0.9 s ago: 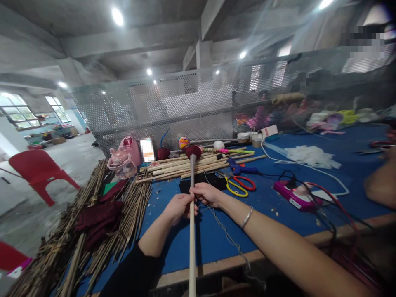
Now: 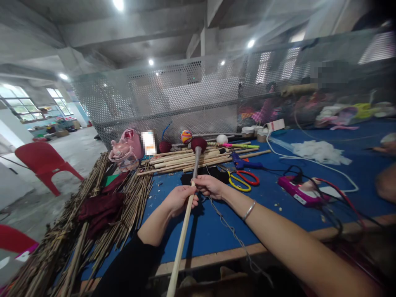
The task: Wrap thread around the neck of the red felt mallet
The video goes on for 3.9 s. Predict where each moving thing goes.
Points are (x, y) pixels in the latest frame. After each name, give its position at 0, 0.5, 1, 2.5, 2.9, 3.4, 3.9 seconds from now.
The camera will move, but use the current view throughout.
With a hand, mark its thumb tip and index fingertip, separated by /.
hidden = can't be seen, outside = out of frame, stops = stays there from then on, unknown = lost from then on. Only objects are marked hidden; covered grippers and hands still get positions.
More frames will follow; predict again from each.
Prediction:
wooden mallet with red felt head: (191, 199) (193, 198) (193, 198) (181, 192) (183, 196) (181, 196) (178, 193)
thin grey thread: (223, 219) (222, 219) (221, 217) (219, 202) (213, 199) (214, 188) (212, 183)
left hand: (197, 187)/(197, 193) (198, 187)/(194, 195) (198, 187)/(195, 194) (182, 177)/(187, 180) (184, 179)/(189, 182) (183, 179)/(187, 182) (179, 177)/(182, 180)
right hand: (192, 180)/(196, 185) (192, 181)/(194, 185) (191, 182)/(194, 185) (198, 174)/(202, 175) (210, 173)/(211, 175) (209, 159)/(211, 163) (199, 143)/(199, 146)

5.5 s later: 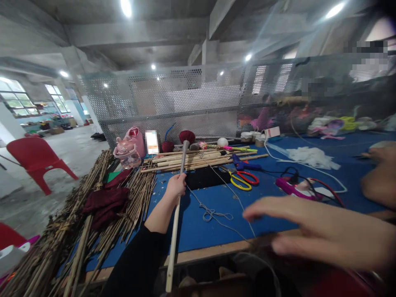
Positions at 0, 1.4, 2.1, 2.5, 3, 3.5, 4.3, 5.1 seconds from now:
wooden mallet with red felt head: (180, 185) (192, 186) (191, 191) (200, 193) (202, 192) (202, 192) (202, 194) (208, 185)
thin grey thread: (212, 214) (212, 213) (214, 212) (216, 211) (218, 210) (219, 210) (219, 208) (223, 204)
left hand: (187, 172)/(187, 177) (199, 177)/(199, 184) (181, 171)/(194, 180) (207, 184)/(198, 189) (207, 181)/(205, 188) (205, 182)/(205, 186) (207, 182)/(203, 189) (234, 212)/(234, 199)

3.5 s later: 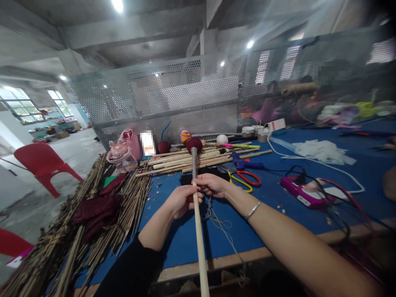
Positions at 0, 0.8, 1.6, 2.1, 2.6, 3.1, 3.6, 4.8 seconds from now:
wooden mallet with red felt head: (196, 198) (196, 200) (201, 191) (216, 193) (201, 197) (200, 197) (193, 200) (198, 201)
thin grey thread: (215, 217) (214, 215) (218, 212) (170, 192) (184, 215) (182, 230) (182, 231) (183, 235)
left hand: (199, 187)/(199, 191) (200, 188)/(197, 194) (229, 223)/(231, 205) (150, 179)/(158, 207) (187, 172)/(182, 176) (199, 183)/(201, 191) (198, 188)/(200, 193) (203, 193)/(200, 199)
right hand: (193, 181)/(195, 185) (190, 183)/(193, 187) (195, 172)/(201, 176) (204, 170)/(212, 173) (196, 178)/(203, 181) (194, 178)/(195, 183) (191, 183)/(196, 186) (191, 184)/(196, 188)

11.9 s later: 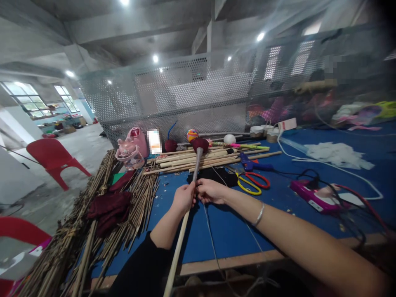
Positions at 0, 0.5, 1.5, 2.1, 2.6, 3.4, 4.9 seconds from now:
wooden mallet with red felt head: (189, 198) (194, 193) (199, 193) (204, 195) (201, 189) (200, 192) (200, 193)
thin grey thread: (208, 221) (225, 214) (229, 216) (231, 219) (230, 212) (229, 217) (229, 217)
left hand: (196, 180)/(196, 191) (196, 177)/(197, 189) (204, 185)/(204, 187) (210, 190)/(202, 196) (202, 175)/(200, 184) (207, 186)/(203, 190) (195, 185)/(200, 177)
right hand: (201, 196)/(195, 187) (199, 184)/(202, 188) (202, 182)/(204, 187) (203, 183)/(206, 188) (197, 172)/(201, 177) (195, 179)/(200, 185) (198, 182)/(203, 185)

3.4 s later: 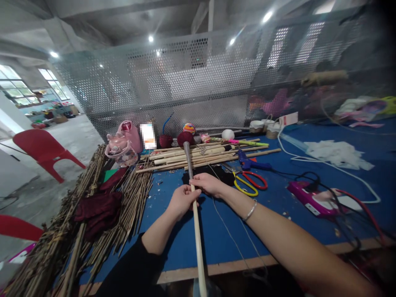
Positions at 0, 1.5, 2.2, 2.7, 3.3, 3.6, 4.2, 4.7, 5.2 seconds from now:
left hand: (202, 189)/(197, 192) (189, 187)/(195, 179) (193, 185)/(190, 188) (194, 184)/(193, 194) (192, 177)/(189, 179) (189, 175)/(187, 179) (182, 176)/(184, 180) (201, 191)/(195, 200) (204, 192)/(199, 198)

